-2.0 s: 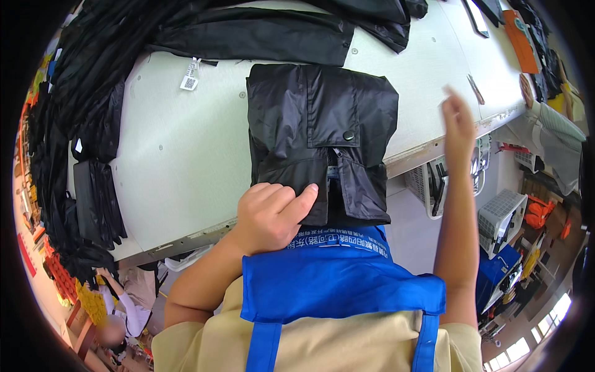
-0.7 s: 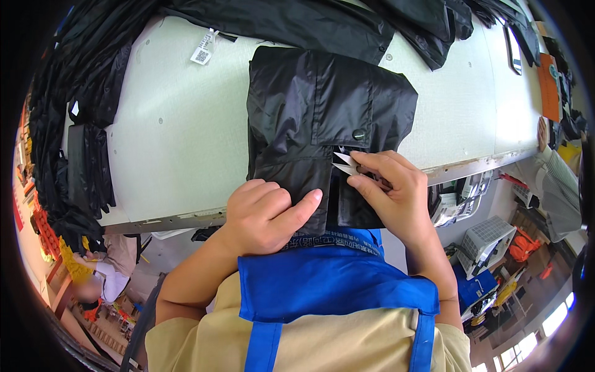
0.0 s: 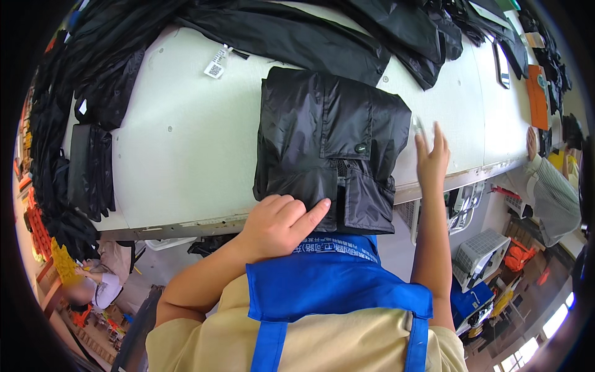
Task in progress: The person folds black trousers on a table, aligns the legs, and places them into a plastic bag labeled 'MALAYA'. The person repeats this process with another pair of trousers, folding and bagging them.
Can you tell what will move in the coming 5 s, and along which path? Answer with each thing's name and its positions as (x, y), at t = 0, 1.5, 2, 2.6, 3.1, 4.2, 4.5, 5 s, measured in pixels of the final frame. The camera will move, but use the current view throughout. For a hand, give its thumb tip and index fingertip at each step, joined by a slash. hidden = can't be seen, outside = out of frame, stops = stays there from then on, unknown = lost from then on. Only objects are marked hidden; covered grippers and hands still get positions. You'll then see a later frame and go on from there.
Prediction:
folded black trousers: (330, 149) (339, 139) (332, 160) (409, 199) (458, 177) (346, 118) (325, 169) (365, 156)
black plastic bag with MALAYA label: hidden outside outside outside outside (240, 127) (233, 127) (240, 118)
left hand: (304, 219)/(327, 204) (325, 180)/(323, 169) (325, 190)/(330, 184) (404, 177)/(417, 162) (449, 1)/(446, 2) (304, 182)/(298, 165) (263, 175)/(254, 153) (321, 190)/(323, 161)
right hand: (421, 135)/(438, 122) (374, 143)/(381, 104) (331, 211)/(359, 168) (423, 223)/(435, 178) (454, 217)/(477, 185) (363, 148)/(372, 86) (371, 165)/(322, 143) (355, 150)/(345, 99)

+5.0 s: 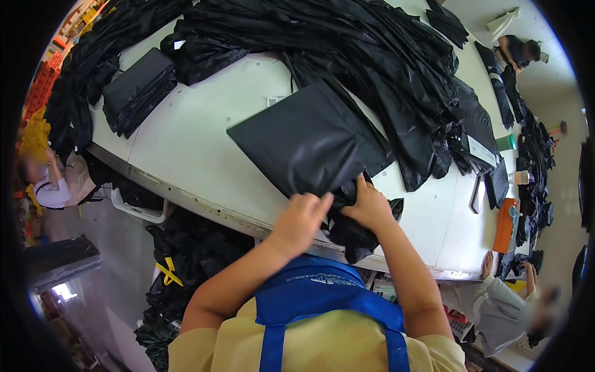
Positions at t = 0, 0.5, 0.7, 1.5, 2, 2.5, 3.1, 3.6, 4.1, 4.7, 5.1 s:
folded black trousers: (351, 216) (354, 219) (358, 212) (354, 209) (360, 216) (351, 218) (320, 233) (330, 229) (336, 232) (323, 241) (308, 235)
black plastic bag with MALAYA label: (305, 141) (346, 123) (358, 130) (362, 142) (367, 144) (359, 140) (313, 171) (315, 174) (311, 171) (311, 176) (303, 177)
left hand: (319, 216)/(331, 196) (303, 180)/(302, 156) (315, 199)/(319, 167) (306, 214)/(320, 192) (323, 222)/(327, 214) (323, 218)/(313, 173) (303, 219)/(317, 218) (328, 234)/(322, 220) (313, 236)/(318, 224) (311, 234)/(305, 212) (299, 247)/(291, 213)
right hand: (347, 207)/(356, 173) (352, 183)/(358, 153) (364, 180)/(364, 160) (355, 190)/(354, 180) (358, 191)/(353, 183) (352, 189)/(347, 176) (323, 193)/(327, 169) (326, 212)/(323, 194) (320, 201)/(322, 178) (302, 204)/(307, 179) (289, 202)/(291, 181)

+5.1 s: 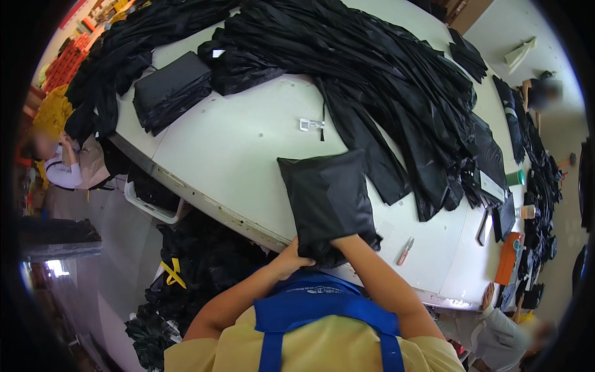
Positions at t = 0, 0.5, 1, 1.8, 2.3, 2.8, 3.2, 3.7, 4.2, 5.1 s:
folded black trousers: (325, 254) (332, 270) (303, 204) (335, 225) (333, 239) (343, 226) (330, 235) (326, 237) (322, 238) hidden
black plastic bag with MALAYA label: (327, 199) (333, 221) (339, 217) (340, 246) (340, 253) (348, 245) (346, 246) (344, 242) (344, 231) (353, 214)
left hand: (315, 264)/(310, 232) (316, 264)/(300, 231) (298, 206)/(297, 190) (328, 215)/(326, 213) (323, 227)/(333, 234) (321, 222)/(323, 214) (324, 201)/(323, 194) (332, 208)/(328, 210) (299, 242)/(302, 239) (314, 218)/(313, 203)
right hand: (312, 221)/(314, 202) (351, 251)/(360, 242) (331, 281)/(326, 271) (354, 227)/(342, 196) (358, 236)/(340, 208) (370, 219)/(363, 195) (350, 216)/(338, 205) (336, 206)/(340, 188) (339, 233)/(349, 213) (332, 224)/(336, 197)

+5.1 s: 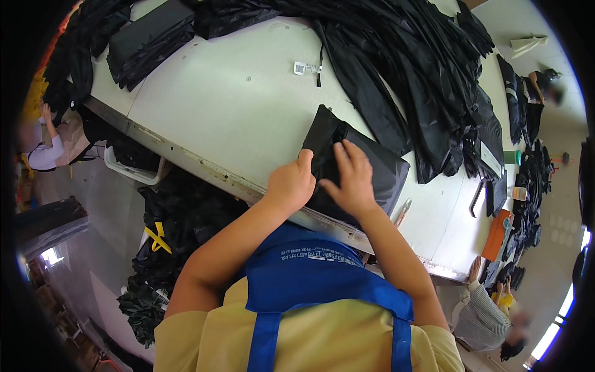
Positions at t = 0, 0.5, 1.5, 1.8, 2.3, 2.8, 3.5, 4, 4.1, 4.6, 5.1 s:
black plastic bag with MALAYA label: (353, 169) (351, 160) (351, 157) (340, 161) (362, 171) (433, 328) (426, 283) (430, 274) stops
green bottle with teal lid: (511, 157) (511, 157) (511, 157) (511, 157) (511, 157) (511, 157) (511, 157) (511, 157) (511, 157) (497, 138) (524, 174)
left hand: (308, 173)/(307, 155) (314, 162)/(312, 152) (310, 198)/(305, 171) (310, 213)/(306, 179) (312, 157)/(313, 141) (375, 353)/(402, 349) (379, 294)/(386, 281) (462, 230)/(480, 215) (483, 215)/(495, 194) (506, 143)/(500, 122) (528, 181)/(530, 171)
right hand: (329, 179)/(335, 149) (315, 172)/(319, 139) (315, 182)/(312, 178) (337, 121)/(333, 119) (327, 191)/(350, 172) (409, 338)/(413, 322) (419, 286)/(417, 285) (430, 281)/(439, 282) (437, 274)/(447, 274) (441, 260)/(448, 258) (443, 257)/(450, 257)

